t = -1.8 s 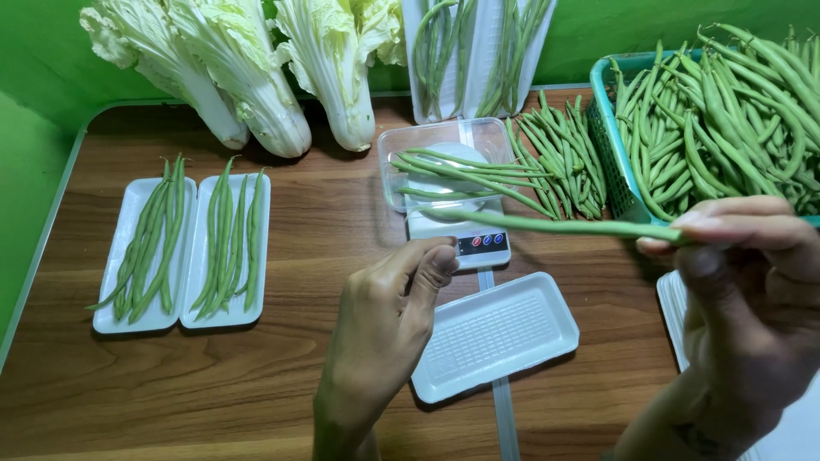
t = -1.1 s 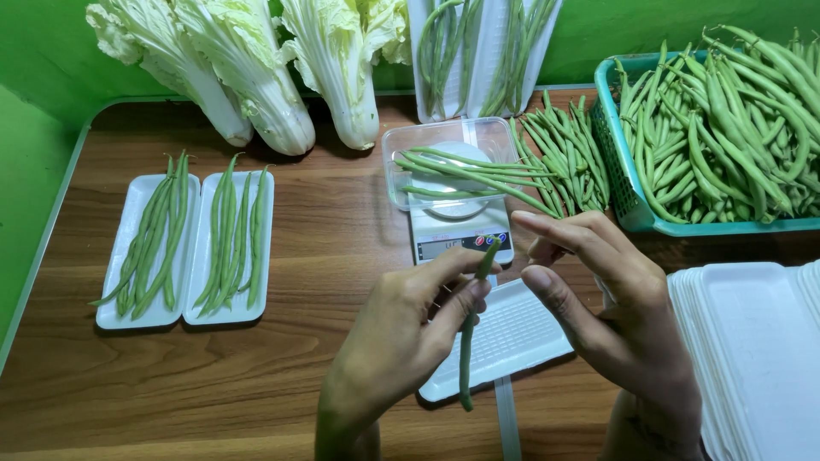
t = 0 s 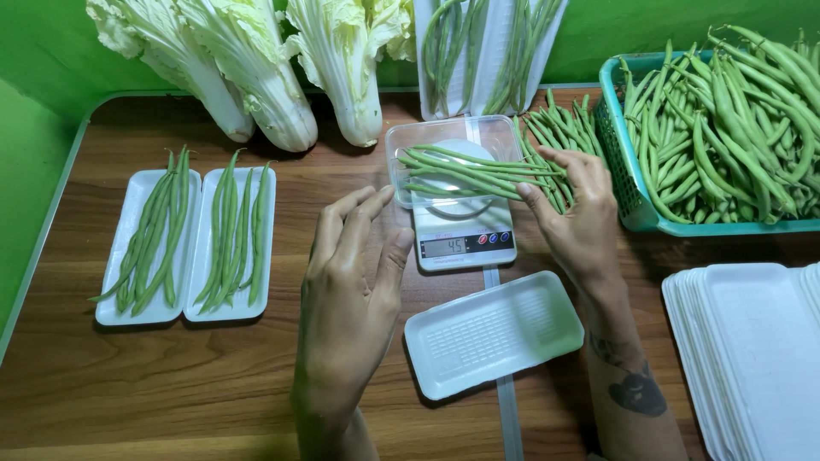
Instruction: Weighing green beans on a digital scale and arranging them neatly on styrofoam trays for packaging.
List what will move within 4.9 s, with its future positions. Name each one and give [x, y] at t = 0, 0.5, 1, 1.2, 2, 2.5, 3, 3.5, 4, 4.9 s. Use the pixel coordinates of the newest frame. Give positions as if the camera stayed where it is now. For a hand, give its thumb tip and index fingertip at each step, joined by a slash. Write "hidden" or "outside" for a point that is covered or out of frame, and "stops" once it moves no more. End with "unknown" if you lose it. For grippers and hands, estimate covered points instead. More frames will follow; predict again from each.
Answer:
bunch of green beans: [474, 173] [474, 173] [474, 173] [474, 173] [449, 173] [449, 141] [503, 313] [493, 337] [492, 329] [486, 312]
white styrofoam tray: [493, 334] [493, 334] [493, 334] [493, 334] [493, 334] [493, 334] [493, 334] [486, 329] [490, 319] [480, 308]
left hand: [406, 235]/[389, 191] [406, 237]/[391, 194] [408, 240]/[394, 196] [412, 240]/[397, 194] [404, 245]/[389, 198] [430, 253]/[419, 210] [458, 252]/[446, 213] [493, 396]/[475, 297] [482, 364]/[473, 297] [480, 347]/[480, 308]

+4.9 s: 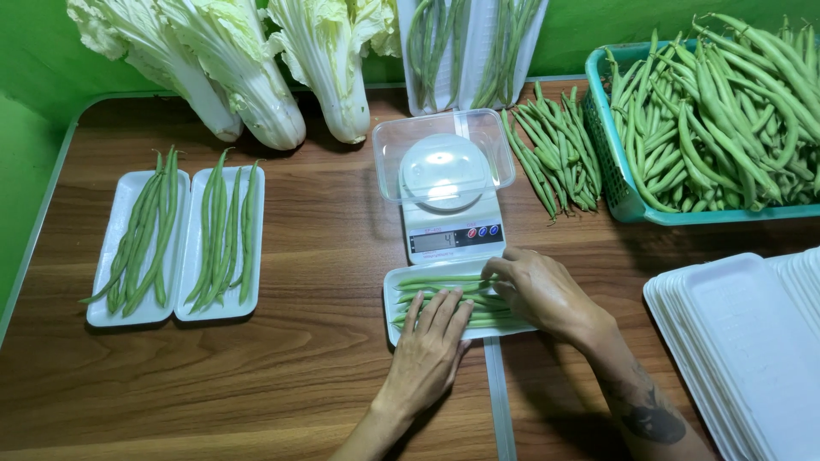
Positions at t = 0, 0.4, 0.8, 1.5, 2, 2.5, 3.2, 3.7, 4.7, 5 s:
left hand: [470, 340]/[470, 301] [470, 339]/[470, 297] [471, 342]/[470, 298] [468, 340]/[466, 304] [471, 341]/[470, 296] [471, 342]/[471, 297] [470, 342]/[469, 297] [472, 343]/[469, 299] [483, 343]/[456, 285] [481, 341]/[458, 286]
right hand: [495, 289]/[486, 281] [490, 287]/[486, 280] [502, 272]/[470, 234] [476, 258]/[481, 270] [496, 255]/[474, 227] [492, 264]/[476, 237] [489, 284]/[491, 289] [524, 279]/[513, 277] [504, 311]/[507, 296] [500, 298]/[508, 300]

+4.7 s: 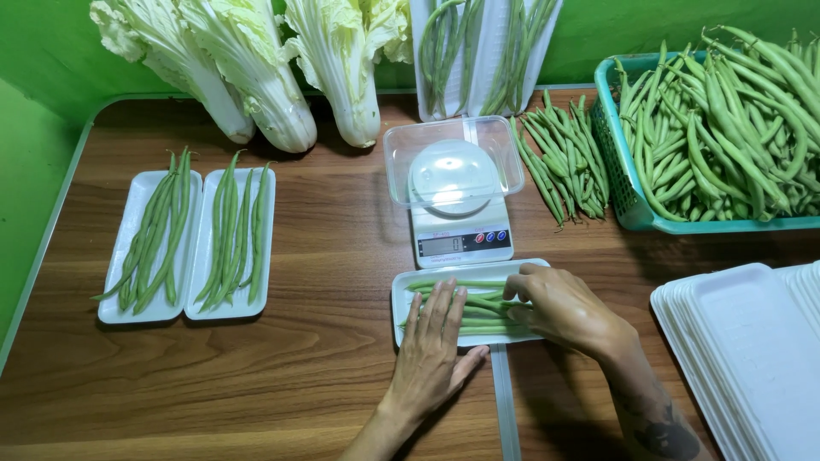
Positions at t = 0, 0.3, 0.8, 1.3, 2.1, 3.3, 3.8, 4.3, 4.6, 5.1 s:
bunch of green beans: [480, 309] [479, 307] [480, 309] [472, 307] [478, 308] [484, 306] [488, 325] [344, 329] [326, 244] [307, 222]
white styrofoam tray: [475, 305] [475, 305] [475, 305] [475, 305] [475, 305] [476, 303] [478, 325] [327, 341] [317, 260] [301, 242]
left hand: [489, 348]/[463, 290] [487, 346]/[465, 291] [491, 350]/[468, 293] [486, 347]/[455, 287] [488, 345]/[453, 286] [496, 353]/[476, 279] [492, 376]/[478, 287] [368, 373]/[304, 304] [356, 270]/[292, 238] [345, 240]/[281, 232]
right hand: [510, 317]/[513, 302] [506, 304]/[514, 306] [499, 297]/[492, 280] [485, 309]/[486, 309] [513, 311]/[514, 314] [554, 277]/[556, 266] [529, 271]/[526, 258] [538, 296]/[532, 284] [543, 288]/[533, 279] [537, 289]/[528, 282]

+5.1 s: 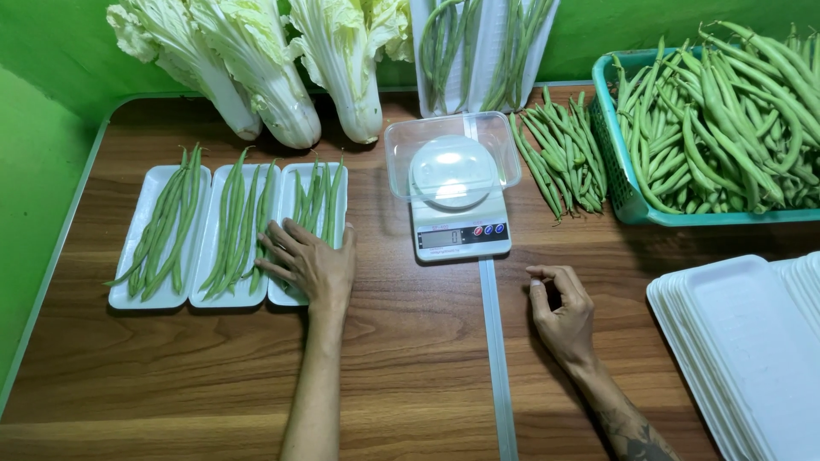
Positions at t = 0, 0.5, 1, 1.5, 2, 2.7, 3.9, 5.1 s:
bunch of green beans: [313, 215] [292, 216] [253, 211] stops
white styrofoam tray: [307, 234] [283, 236] [246, 231] stops
styrofoam tray of green beans: [236, 236] [212, 236] [174, 232] stops
styrofoam tray of green beans: [160, 237] [136, 236] [99, 235] stops
white styrofoam tray: [765, 351] [765, 351] [765, 351] [765, 351] [768, 354] [768, 358] [493, 347] [495, 343]
left hand: [349, 232]/[288, 225] [326, 235]/[263, 227] [288, 225]/[226, 221] [286, 225]/[224, 220] [287, 223]/[215, 217] [286, 223]/[217, 215] [295, 218]/[217, 205] [409, 233]/[399, 205]
right hand: [536, 280]/[528, 273] [537, 281]/[527, 273] [536, 280]/[526, 275] [536, 281]/[526, 275] [700, 334]/[749, 296] [707, 335]/[721, 298] [455, 394]/[449, 353] [516, 229]/[510, 222]

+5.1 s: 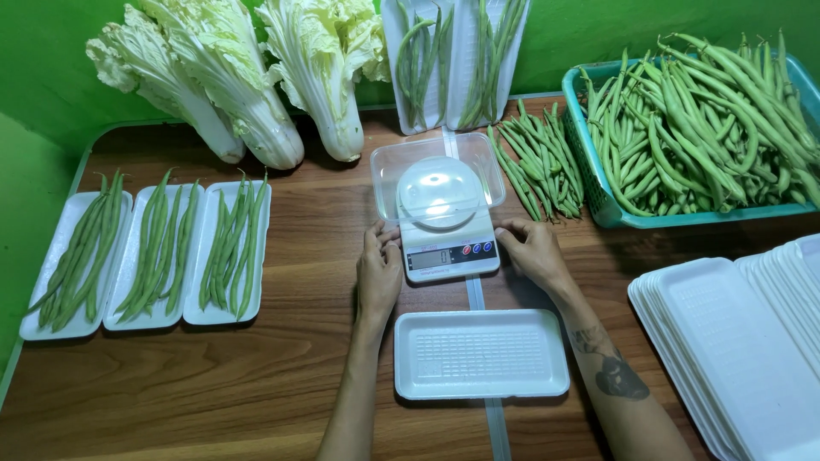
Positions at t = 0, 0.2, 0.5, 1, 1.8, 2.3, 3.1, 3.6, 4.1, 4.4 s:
single green bean: hidden hidden hidden hidden hidden [687, 135] [438, 248] [471, 292] [464, 296] [473, 262]
single green bean: hidden hidden hidden hidden hidden [690, 137] [427, 232] [464, 292] [424, 268] [442, 277]
single green bean: hidden hidden hidden hidden hidden [685, 132] [420, 225] [459, 292] [426, 263] [447, 268]
left hand: [393, 247]/[383, 220] [373, 239]/[360, 211] [333, 197]/[313, 171] [352, 210]/[330, 172] [419, 232]/[410, 188] [427, 232]/[419, 191] [423, 225]/[438, 208] [486, 276]/[490, 291] [446, 233]/[464, 242] [487, 258]/[485, 259]
right hand: [496, 238]/[490, 232] [553, 198]/[542, 191] [651, 160]/[701, 129] [643, 175]/[661, 157] [640, 183]/[656, 162] [693, 167]/[697, 162] [468, 283]/[454, 234] [507, 246]/[506, 208] [488, 259]/[485, 259] [492, 258]/[489, 245]

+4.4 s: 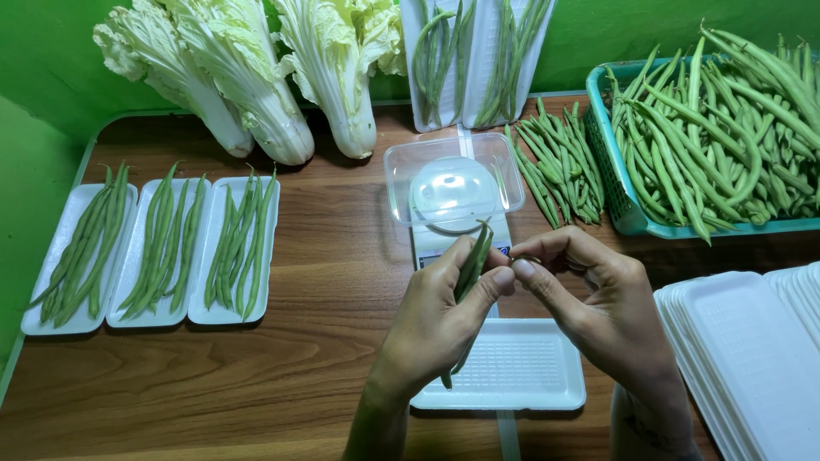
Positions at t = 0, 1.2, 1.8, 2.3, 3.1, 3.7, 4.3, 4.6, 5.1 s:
single green bean: [495, 274] [516, 273] [504, 262] [462, 166] [453, 195] stops
single green bean: [463, 289] [479, 277] [441, 275] [373, 261] [509, 258] [494, 250] [468, 232] [466, 158] [451, 173]
single green bean: [468, 280] [475, 286] [436, 283] [371, 261] [449, 277] [412, 270] [399, 273] [419, 270] [455, 266]
left hand: [512, 272]/[509, 272] [522, 282]/[515, 270] [468, 273]/[468, 277] [360, 225]/[383, 228] [468, 285]/[475, 290] [434, 263]/[452, 260] [394, 285]/[418, 250] [381, 245]/[401, 242] [484, 264]/[494, 295]
right hand: [516, 271]/[513, 257] [522, 264]/[534, 256] [558, 256]/[549, 218] [503, 180]/[499, 170] [574, 217]/[575, 214] [562, 248]/[554, 222] [536, 219]/[536, 205] [523, 161]/[525, 152] [507, 274]/[499, 262]

